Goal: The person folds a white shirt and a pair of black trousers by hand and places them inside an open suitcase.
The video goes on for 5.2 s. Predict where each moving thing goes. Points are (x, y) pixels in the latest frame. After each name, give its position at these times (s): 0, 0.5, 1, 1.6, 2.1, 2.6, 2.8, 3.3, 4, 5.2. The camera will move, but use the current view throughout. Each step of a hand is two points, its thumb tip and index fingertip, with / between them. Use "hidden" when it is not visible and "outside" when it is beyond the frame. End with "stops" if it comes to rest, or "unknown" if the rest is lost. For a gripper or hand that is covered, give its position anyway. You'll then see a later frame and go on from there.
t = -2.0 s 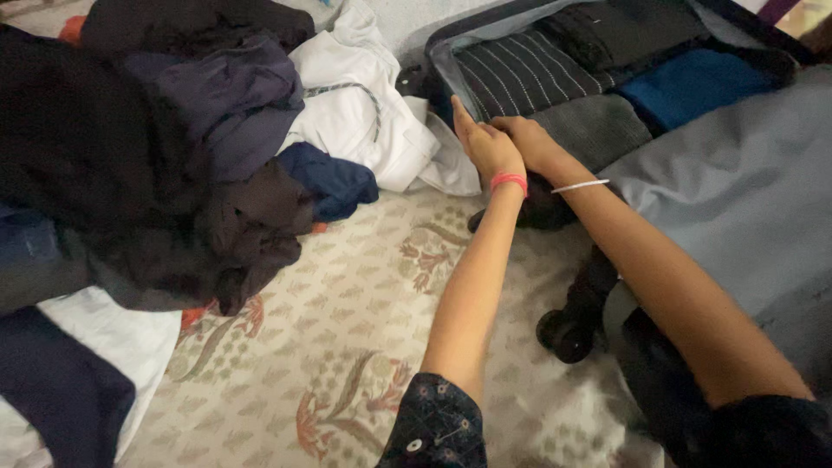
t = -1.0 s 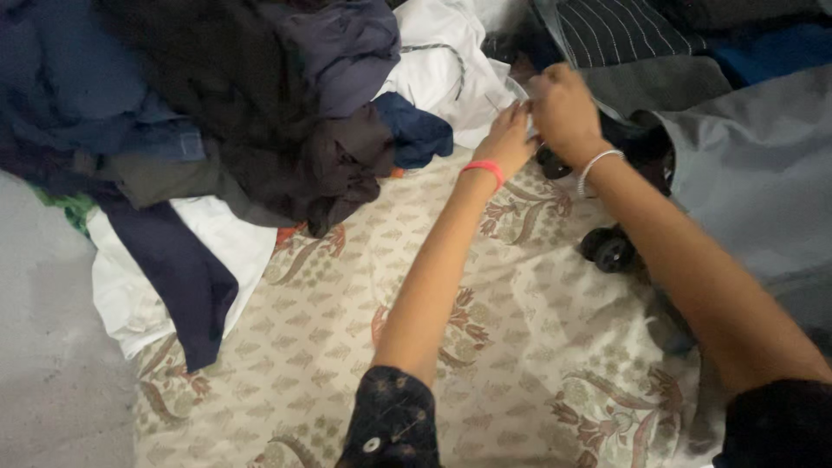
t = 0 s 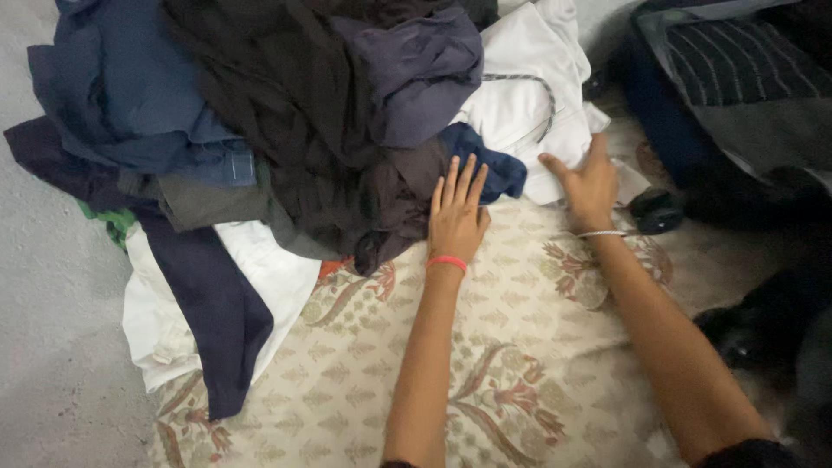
white trousers: (536, 97) (602, 158) (520, 153) (474, 171) (484, 237) (490, 239) (498, 241) (493, 244) (487, 217) (469, 236)
left hand: (484, 208)/(484, 164) (508, 230)/(473, 167) (478, 136)/(445, 119) (343, 232)/(336, 210) (326, 250)/(289, 234) (302, 264)/(292, 247) (308, 262)/(282, 244) (319, 273)/(315, 255) (296, 269)/(299, 247) (273, 223)/(257, 211)
right hand: (541, 159)/(585, 136) (654, 153)/(674, 121) (595, 181)/(692, 56) (679, 132)/(671, 115) (529, 198)/(543, 184) (401, 387)/(386, 350) (424, 426)/(408, 394) (384, 465)/(354, 445) (315, 206)/(313, 173) (524, 233)/(529, 197)

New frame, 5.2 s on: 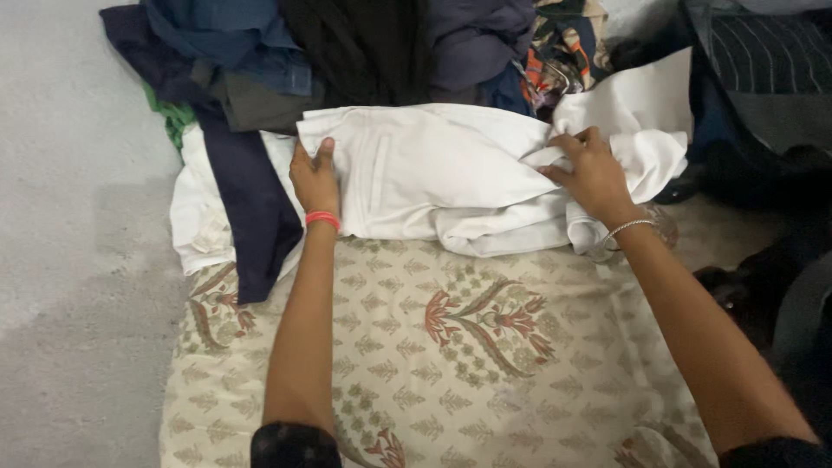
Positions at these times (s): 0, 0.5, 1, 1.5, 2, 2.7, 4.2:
white trousers: (494, 175) (470, 158) (463, 163) (474, 161) (474, 153) (495, 226) (541, 234)
left hand: (331, 135)/(316, 128) (291, 115)/(258, 108) (293, 125)/(262, 113) (275, 118)/(279, 132) (227, 106)/(243, 115) (376, 208)/(366, 191) (549, 184)/(546, 164)
right hand: (544, 174)/(552, 144) (565, 188)/(551, 154) (499, 125)/(508, 111) (565, 97)/(565, 106) (572, 106)/(576, 78) (423, 244)/(423, 237) outside/(827, 69)

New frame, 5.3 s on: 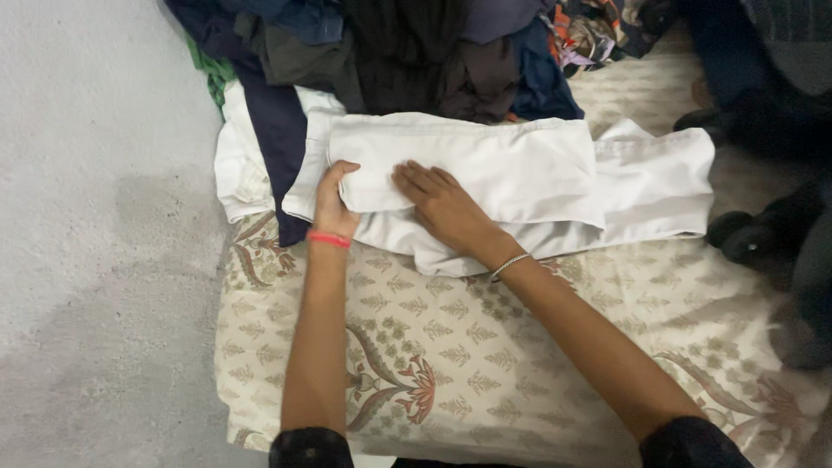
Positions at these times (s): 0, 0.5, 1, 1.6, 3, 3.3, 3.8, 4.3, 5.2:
white trousers: (501, 182) (514, 187) (481, 183) (482, 189) (470, 172) (443, 180) (453, 181) stops
left hand: (347, 162)/(352, 148) (351, 152)/(352, 114) (574, 184)/(573, 145) (567, 186)/(567, 148) (405, 144)/(395, 120) (362, 124)/(375, 129) (351, 161)/(335, 137) (389, 116)/(392, 110) (507, 162)/(494, 131)
right hand: (413, 212)/(393, 174) (437, 177)/(430, 156) (580, 175)/(590, 157) (678, 160)/(709, 133) (542, 9)/(510, 2) (509, 150)/(517, 113) (509, 198)/(526, 156) (517, 136)/(510, 121) (559, 146)/(588, 116)

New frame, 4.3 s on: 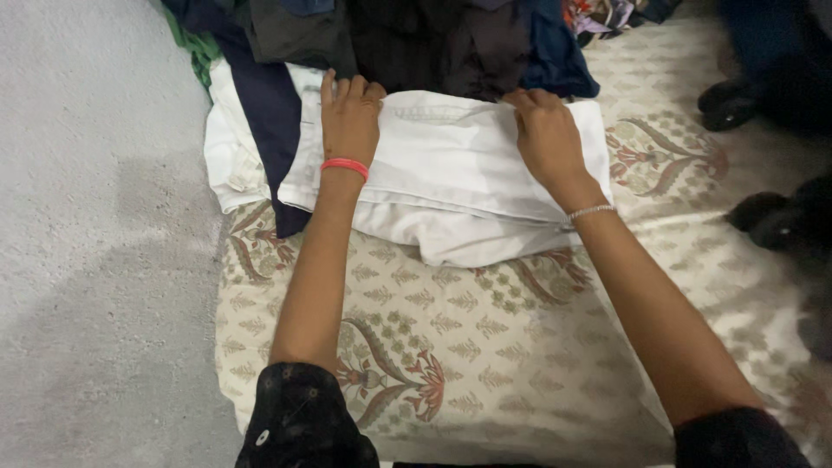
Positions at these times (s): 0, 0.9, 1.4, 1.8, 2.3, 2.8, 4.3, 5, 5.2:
white trousers: (449, 172) (450, 175) (494, 164) (546, 165) (496, 163) (495, 165) (544, 160) (531, 137) (522, 148)
left hand: (377, 99)/(380, 94) (507, 145)/(491, 112) (578, 153)/(556, 103) (630, 171)/(614, 126) (505, 181)/(513, 168) (540, 110)/(529, 78) (594, 140)/(556, 97) (471, 108)/(487, 103) (463, 92)/(457, 79)
right hand: (517, 117)/(508, 101) (563, 126)/(595, 91) (658, 116)/(651, 107) (679, 104)/(677, 74) (506, 163)/(542, 97) (542, 159)/(534, 150) (624, 107)/(611, 103) (489, 102)/(547, 68) (469, 115)/(517, 84)

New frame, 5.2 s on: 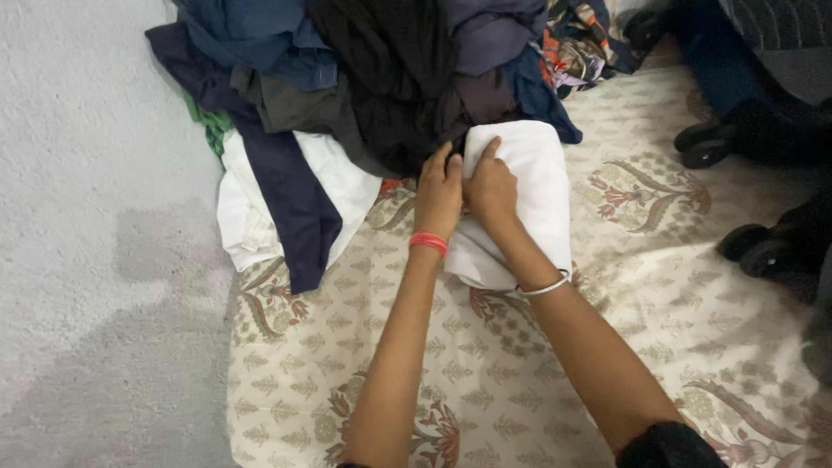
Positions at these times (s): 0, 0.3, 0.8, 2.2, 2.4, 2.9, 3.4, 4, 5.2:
white trousers: (514, 202) (510, 206) (506, 208) (707, 30) (825, 1) outside outside outside outside
left hand: (455, 155)/(448, 141) (507, 135)/(504, 116) (513, 169)/(497, 138) (597, 89)/(600, 83) (706, 30)/(704, 25) (794, 46)/(809, 63) (814, 74)/(818, 95) outside outside
right hand: (460, 171)/(502, 142) (504, 143)/(489, 148) (508, 152)/(515, 126) outside outside outside outside outside outside

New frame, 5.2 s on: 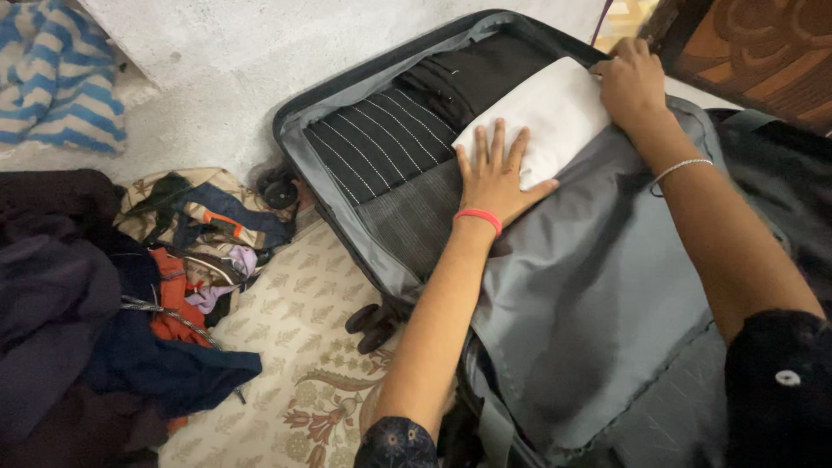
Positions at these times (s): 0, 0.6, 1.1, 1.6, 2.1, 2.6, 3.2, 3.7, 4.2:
white trousers: (539, 124) (548, 128) (547, 129) (553, 132) (563, 116) (561, 126) (544, 132) (566, 114) (566, 114)
left hand: (554, 186)/(523, 128) (553, 188)/(523, 131) (556, 180)/(520, 128) (510, 149)/(470, 164) (546, 146)/(476, 146) (558, 142)/(526, 88) (557, 158)/(520, 120) (511, 221)/(496, 171) (271, 382)/(230, 333)
right hand: (606, 76)/(595, 73) (646, 99)/(638, 91) (646, 96)/(643, 88) (661, 85)/(662, 86) (662, 86)/(659, 88) (588, 115)/(578, 86) (551, 118)/(569, 82) (533, 165)/(556, 136) (345, 296)/(337, 244)

